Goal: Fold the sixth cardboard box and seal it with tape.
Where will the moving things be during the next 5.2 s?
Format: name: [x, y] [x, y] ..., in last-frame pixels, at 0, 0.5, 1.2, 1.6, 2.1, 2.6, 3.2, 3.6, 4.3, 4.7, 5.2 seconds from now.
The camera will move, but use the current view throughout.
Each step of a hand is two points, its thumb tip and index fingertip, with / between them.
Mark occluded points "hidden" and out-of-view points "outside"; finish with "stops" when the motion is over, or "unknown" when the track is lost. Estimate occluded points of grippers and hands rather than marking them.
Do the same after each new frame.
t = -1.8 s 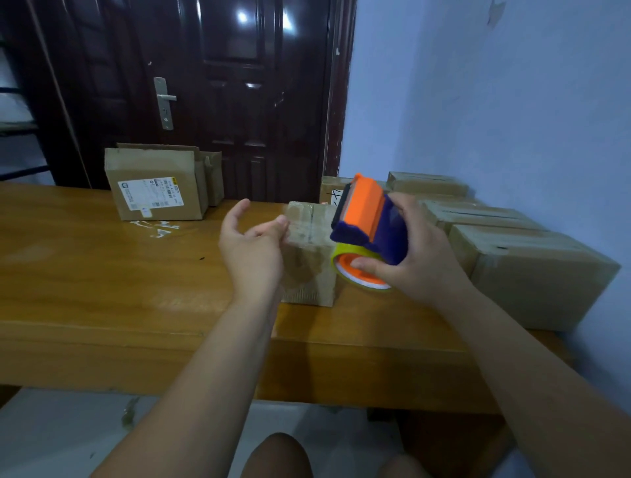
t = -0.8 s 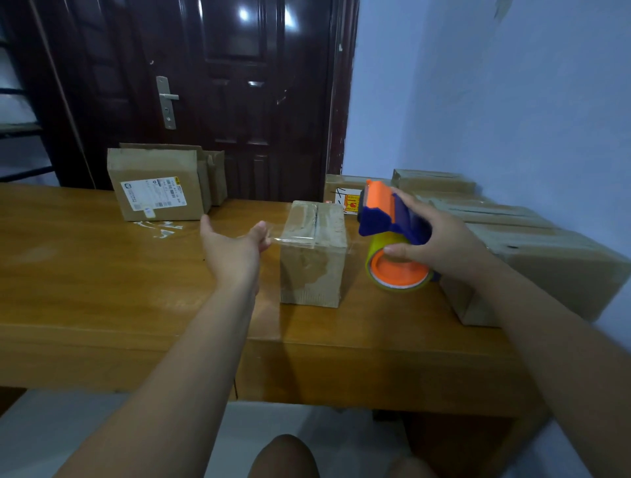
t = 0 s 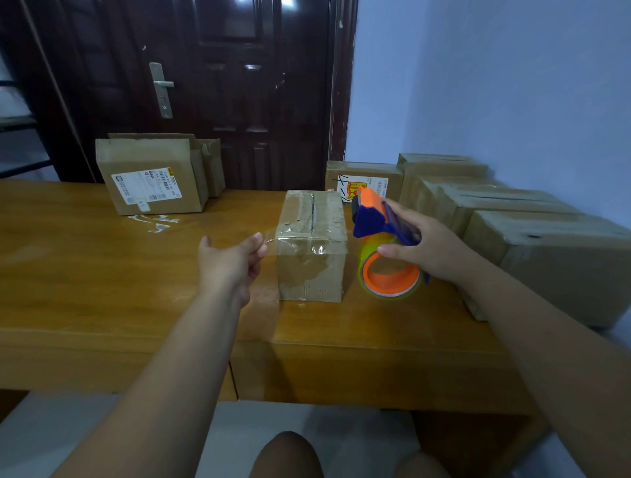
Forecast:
orange and blue tape dispenser: [385, 244] [374, 254] [355, 264] [345, 265] [371, 270] [382, 278] [381, 256] [391, 282] [398, 288] [401, 278] [403, 281]
small plain cardboard box: [312, 246] [312, 246] [289, 252] [277, 253] stops
left hand: [263, 236]/[208, 235] [272, 241]/[240, 230] [276, 266]/[222, 206] [284, 250]/[283, 201] [282, 244]/[285, 212] [279, 252]/[287, 211] [320, 290]/[308, 255] [335, 288]/[305, 252] [336, 264]/[316, 229] [308, 252]/[318, 225] [306, 249]/[312, 212]
right hand: [377, 249]/[380, 196] [361, 256]/[367, 207] [342, 260]/[350, 216] [334, 264]/[342, 215] [360, 280]/[356, 220] [368, 285]/[352, 226] [353, 254]/[325, 223] [371, 284]/[368, 280] [390, 269]/[373, 281] [393, 256]/[413, 262] [320, 279]/[317, 222]

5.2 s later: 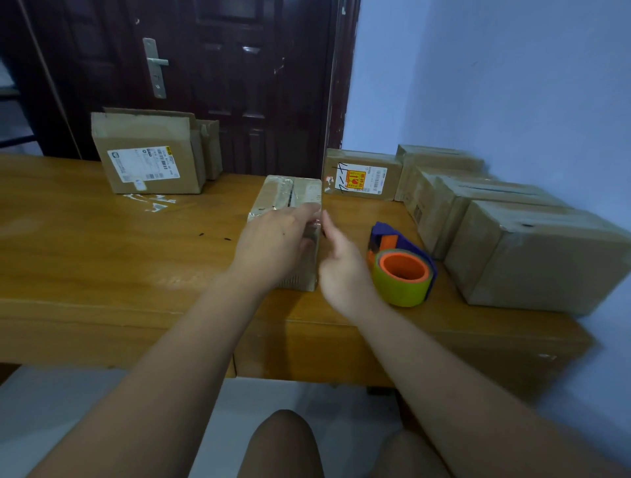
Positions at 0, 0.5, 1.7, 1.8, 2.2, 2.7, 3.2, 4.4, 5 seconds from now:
small plain cardboard box: [287, 232] [290, 232] [285, 239] [285, 239] [285, 238] [285, 236] [286, 237] [268, 237] [344, 181]
left hand: [311, 230]/[317, 194] [308, 225]/[314, 174] [244, 228]/[251, 209] [247, 228]/[251, 210] [253, 227]/[250, 209] [266, 217]/[255, 217] [263, 231]/[251, 215] [195, 197]/[185, 197] [311, 155]/[299, 148]
right hand: [323, 260]/[322, 204] [338, 246]/[337, 201] [314, 233]/[303, 213] [314, 231]/[303, 213] [305, 231]/[302, 209] [310, 214]/[300, 212] [302, 234]/[303, 212] [305, 225]/[310, 198] [382, 172]/[384, 150]

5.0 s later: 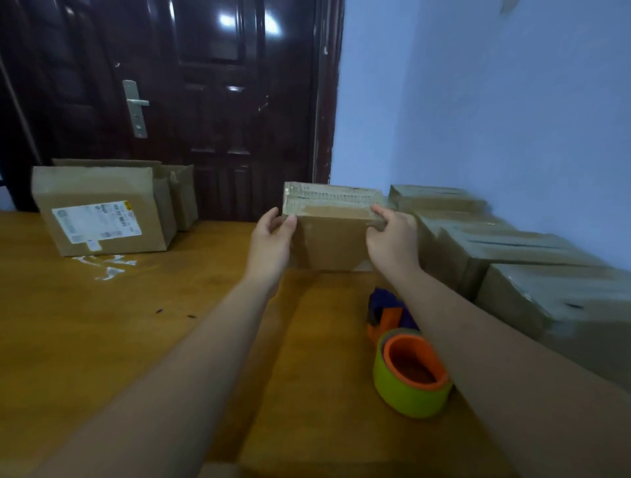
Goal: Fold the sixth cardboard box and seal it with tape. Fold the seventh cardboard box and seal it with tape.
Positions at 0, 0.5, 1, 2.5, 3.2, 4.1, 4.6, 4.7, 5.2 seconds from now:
orange and blue tape dispenser: [406, 355] [406, 355] [406, 355] [406, 355] [406, 355] [406, 355] [415, 355] [417, 349] [470, 259]
small plain cardboard box: [332, 228] [357, 238] [371, 235] [363, 231] stops
cardboard box with white shipping label: [104, 208] [104, 208] [104, 208] [118, 226] [232, 286] [280, 343] [281, 341] [280, 342] [314, 334]
left hand: [290, 213]/[276, 202] [330, 231]/[318, 217] [311, 223]/[304, 223] [4, 238]/[43, 242] [98, 247]/[132, 248] [284, 302]/[277, 275] [269, 294]/[269, 286] [270, 293]/[268, 284] [310, 285]/[308, 285]
right hand: [376, 227]/[377, 200] [383, 234]/[396, 208] [331, 221]/[328, 193] [160, 259]/[172, 214] [273, 293]/[302, 242] [372, 276]/[348, 276] [432, 353]/[437, 346] [431, 352]/[432, 349] [452, 275]/[445, 257]

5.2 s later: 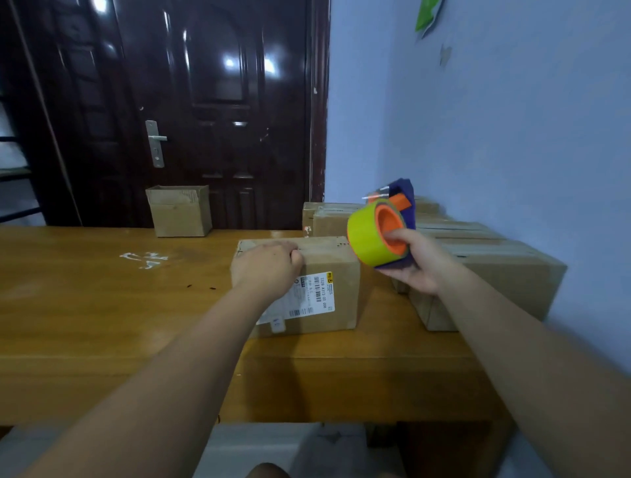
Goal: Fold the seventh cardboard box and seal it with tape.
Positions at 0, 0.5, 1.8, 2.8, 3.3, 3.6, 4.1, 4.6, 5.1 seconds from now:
orange and blue tape dispenser: [385, 225] [352, 195] [296, 207] [288, 209] [291, 209] [292, 209] [289, 212] [312, 220] [343, 218]
cardboard box with white shipping label: [298, 286] [315, 290] stops
left hand: [291, 245]/[292, 250] [303, 247]/[312, 241] [254, 238]/[256, 235] [250, 273]/[259, 276] [264, 248]/[248, 243] [297, 247]/[266, 221] [280, 248]/[275, 256] [284, 249]/[281, 245] [279, 249]/[279, 236]
right hand: [378, 237]/[380, 230] [355, 204]/[360, 186] [289, 214]/[297, 185] [295, 216]/[306, 181] [292, 211]/[305, 181] [293, 211]/[306, 182] [292, 212]/[298, 172] [314, 220]/[300, 182] [345, 215]/[341, 180]

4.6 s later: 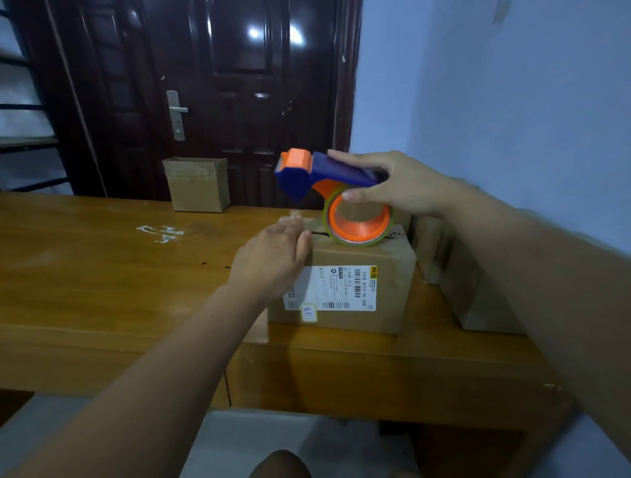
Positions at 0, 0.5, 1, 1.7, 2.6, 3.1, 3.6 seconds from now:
orange and blue tape dispenser: [343, 195] [380, 193] [346, 187] [321, 189] [390, 237] [383, 246] [350, 237]
cardboard box with white shipping label: [338, 278] [337, 276] [301, 277] [293, 274] [297, 276] [292, 275] [248, 271]
left hand: [306, 228]/[302, 224] [300, 228]/[300, 214] [293, 231]/[262, 204] [298, 237]/[282, 226] [301, 237]/[286, 225] [304, 233]/[300, 210] [319, 258]/[294, 228]
right hand: [342, 197]/[328, 152] [380, 192]/[376, 150] [348, 192]/[371, 161] [322, 191]/[315, 146] [388, 236]/[380, 195] [384, 246]/[385, 211] [345, 230]/[350, 183]

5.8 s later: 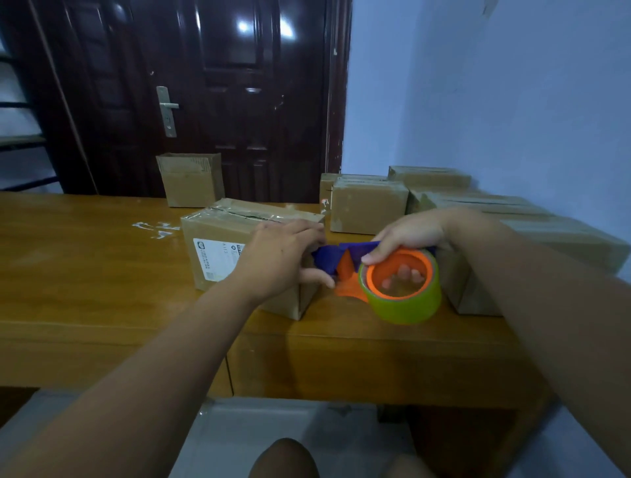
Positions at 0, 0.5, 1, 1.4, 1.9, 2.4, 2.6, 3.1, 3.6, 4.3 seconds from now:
orange and blue tape dispenser: [380, 276] [385, 281] [390, 286] [405, 252] [410, 222] [397, 228] [396, 222] [382, 205] [371, 201] [362, 193]
cardboard box with white shipping label: [254, 258] [255, 258] [253, 257] [313, 253] [328, 257] [305, 252] [300, 253] [290, 256] stops
left hand: [342, 282]/[322, 246] [336, 245]/[309, 205] [317, 232]/[322, 219] [314, 253]/[323, 184] [327, 251]/[336, 209] [347, 221]/[338, 221] [335, 209]/[334, 199] [355, 183]/[347, 171] [319, 186]/[330, 187] [276, 191]/[283, 196]

